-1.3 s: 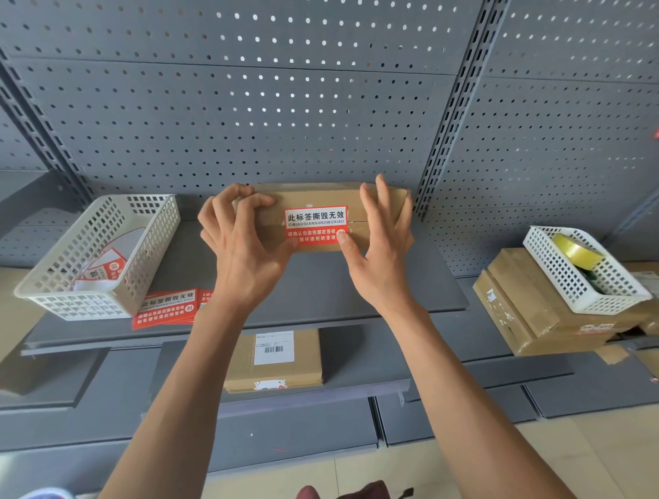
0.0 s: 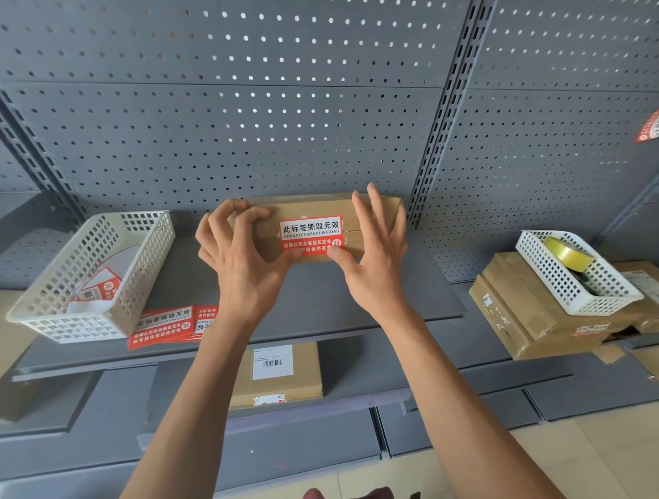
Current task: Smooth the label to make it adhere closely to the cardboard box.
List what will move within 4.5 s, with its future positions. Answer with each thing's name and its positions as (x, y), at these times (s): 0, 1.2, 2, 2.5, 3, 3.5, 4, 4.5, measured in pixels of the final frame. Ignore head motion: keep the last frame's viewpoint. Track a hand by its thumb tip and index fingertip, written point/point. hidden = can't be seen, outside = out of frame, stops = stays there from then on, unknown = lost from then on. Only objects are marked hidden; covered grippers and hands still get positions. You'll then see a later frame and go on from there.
left hand: (302, 250)/(270, 215) (308, 202)/(269, 205) (293, 203)/(266, 207) (284, 215)/(267, 207) (293, 242)/(270, 206) (310, 249)/(271, 207) (293, 244)/(270, 208) (296, 230)/(271, 208)
right hand: (331, 243)/(358, 194) (316, 198)/(351, 187) (342, 201)/(353, 190) (345, 209)/(353, 189) (344, 230)/(356, 190) (327, 240)/(355, 184) (330, 238)/(354, 185) (318, 226)/(349, 187)

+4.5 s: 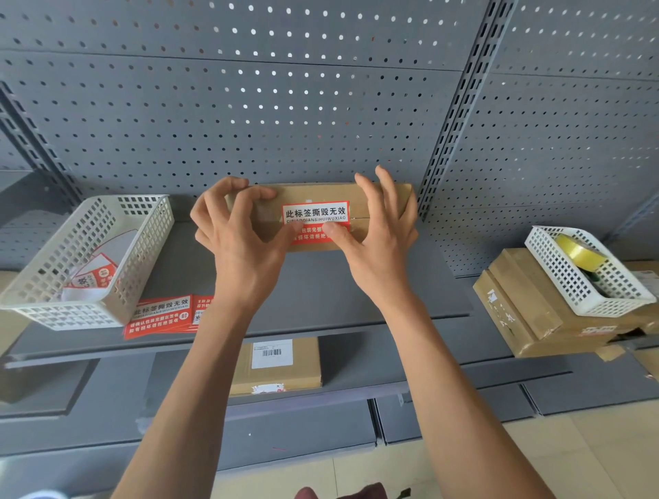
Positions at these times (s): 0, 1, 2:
brown cardboard box with red and white label: (314, 216) (315, 222) (311, 248)
left hand: (301, 222)/(275, 197) (295, 254)/(275, 211) (283, 305)/(276, 293)
right hand: (324, 218)/(358, 177) (352, 249)/(363, 188) (370, 315)/(353, 258)

